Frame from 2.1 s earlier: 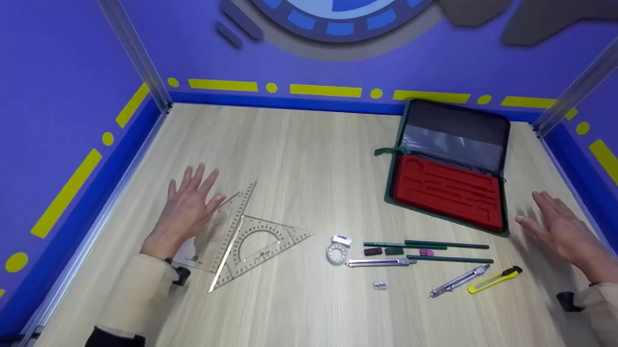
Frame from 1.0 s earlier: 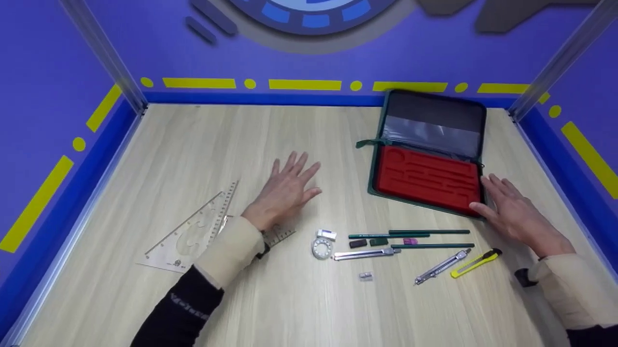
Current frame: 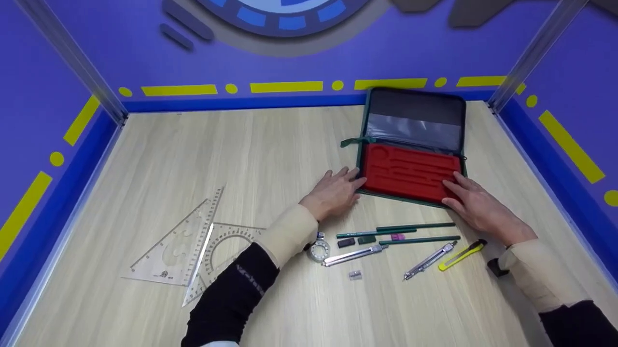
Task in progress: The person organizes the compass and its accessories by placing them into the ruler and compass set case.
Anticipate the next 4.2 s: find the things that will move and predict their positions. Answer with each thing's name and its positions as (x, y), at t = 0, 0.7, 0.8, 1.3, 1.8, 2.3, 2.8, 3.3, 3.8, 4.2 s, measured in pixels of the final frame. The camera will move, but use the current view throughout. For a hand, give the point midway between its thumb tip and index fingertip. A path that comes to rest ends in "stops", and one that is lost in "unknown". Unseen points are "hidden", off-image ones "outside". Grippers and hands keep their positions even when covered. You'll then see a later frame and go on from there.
green compass set case with red tray: (412, 150) (401, 152) (398, 152) (382, 153) (361, 153) (344, 155) (329, 157) (319, 159) (316, 159) (313, 160)
left hand: (365, 190) (349, 196) (347, 196) (333, 202) (314, 205) (303, 202) (290, 204) (281, 208) stops
right hand: (446, 196) (433, 199) (431, 199) (416, 198) (398, 198) unknown

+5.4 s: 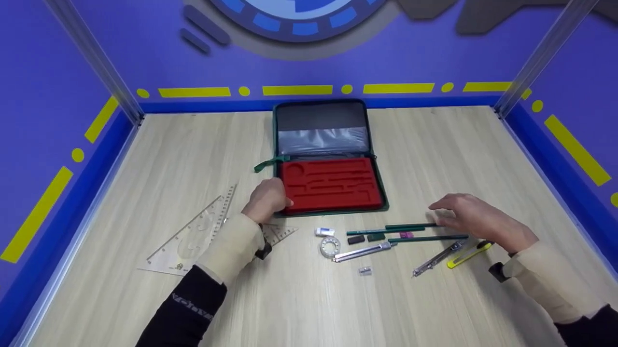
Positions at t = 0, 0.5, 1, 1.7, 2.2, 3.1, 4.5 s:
green pencil: (424, 226) (424, 226) (418, 225) (417, 223) (416, 212) (363, 190) (328, 196)
right hand: (436, 220) (440, 228) (442, 229) (442, 225) (439, 219) (390, 193) (354, 197)

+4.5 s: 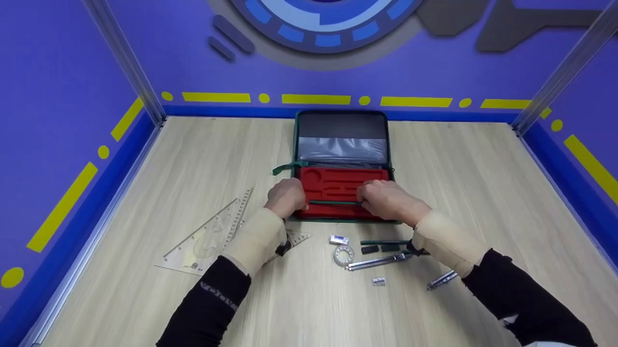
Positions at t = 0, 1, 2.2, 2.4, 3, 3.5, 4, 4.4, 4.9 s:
right hand: (369, 207) (368, 209) (372, 202) (389, 203) (422, 221) (412, 239) stops

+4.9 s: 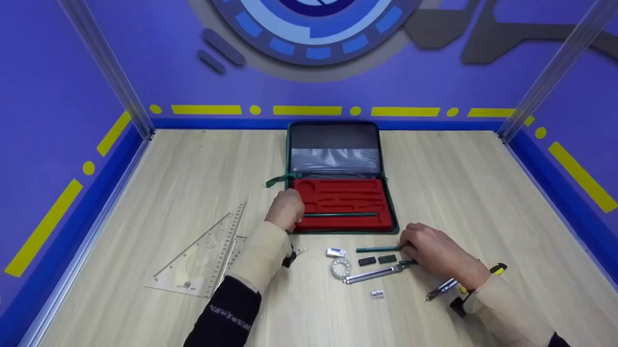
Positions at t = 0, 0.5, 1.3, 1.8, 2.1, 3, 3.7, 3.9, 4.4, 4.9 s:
green pencil: (396, 249) (398, 237) (388, 218) (374, 215) (363, 216) (344, 217) stops
right hand: (406, 251) (411, 241) (400, 222) (385, 218) (374, 218) (355, 220) stops

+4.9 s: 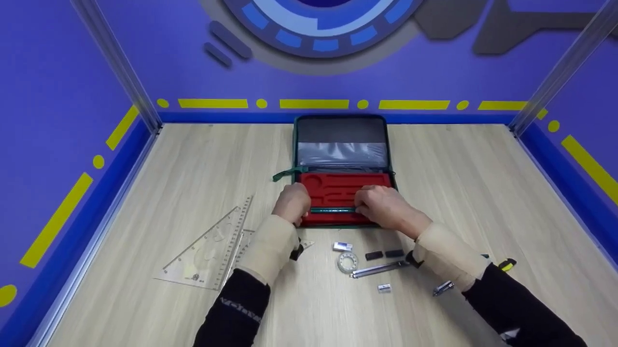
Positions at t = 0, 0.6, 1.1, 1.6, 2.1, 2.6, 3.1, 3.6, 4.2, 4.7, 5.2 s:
green pencil: (485, 256) (485, 256) (485, 256) (485, 256) (485, 256) (439, 258) (439, 258) (443, 258) (446, 252) (440, 233) (411, 213)
right hand: (361, 211) (399, 217) (440, 239) (453, 255) (447, 263) (446, 262) (447, 262) (450, 261) (453, 253) (440, 229) (418, 210)

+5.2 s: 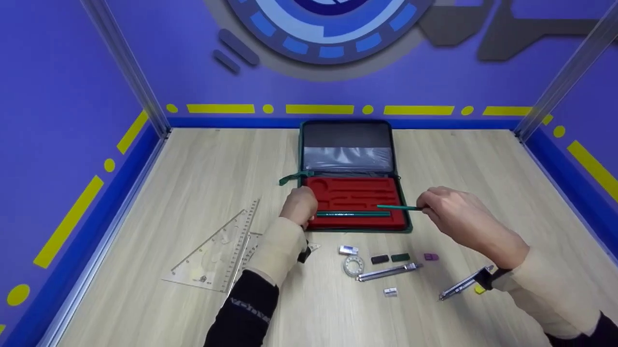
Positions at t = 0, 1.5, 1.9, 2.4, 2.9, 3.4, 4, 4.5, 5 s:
green pencil: (421, 208) (356, 214) stops
right hand: (424, 213) (365, 217) (360, 220) (357, 218) (356, 218) (357, 218) (365, 211) (389, 211) (407, 224)

